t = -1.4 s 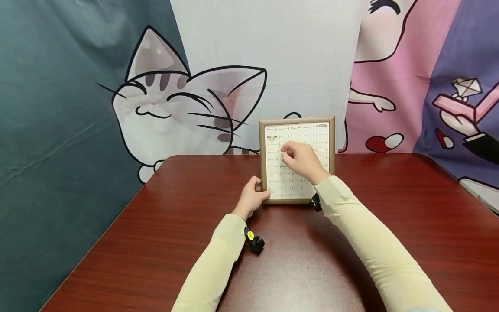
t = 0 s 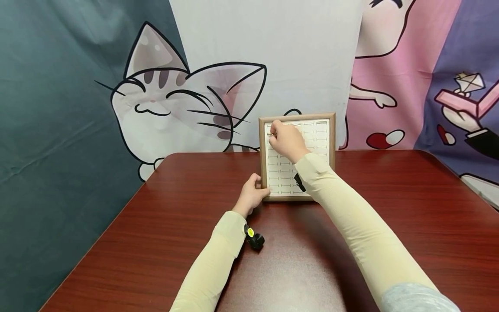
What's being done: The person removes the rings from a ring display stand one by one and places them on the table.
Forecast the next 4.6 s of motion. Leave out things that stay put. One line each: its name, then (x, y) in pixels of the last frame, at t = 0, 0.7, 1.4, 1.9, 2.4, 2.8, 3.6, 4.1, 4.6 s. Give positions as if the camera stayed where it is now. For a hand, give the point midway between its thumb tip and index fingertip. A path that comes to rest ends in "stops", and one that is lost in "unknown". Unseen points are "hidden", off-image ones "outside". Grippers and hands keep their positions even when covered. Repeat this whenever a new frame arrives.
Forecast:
thin gold ring: hidden hidden (273, 134) (277, 139) (285, 146) (295, 152) (328, 167) (342, 177) (358, 192)
right hand: (273, 134) (274, 134) (277, 135) (282, 140) (290, 147) (301, 155) (333, 170) (348, 181) (365, 195)

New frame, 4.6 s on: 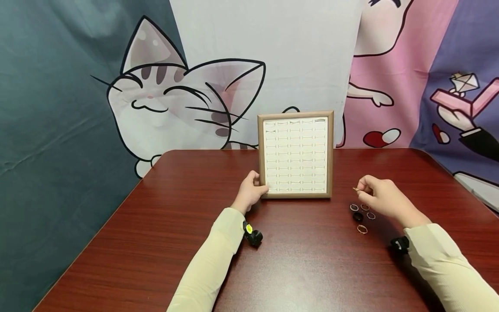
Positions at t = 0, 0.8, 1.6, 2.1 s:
thin gold ring: (356, 189) (373, 221) (376, 227) (375, 228)
right hand: (363, 192) (378, 224) (383, 234) (384, 235)

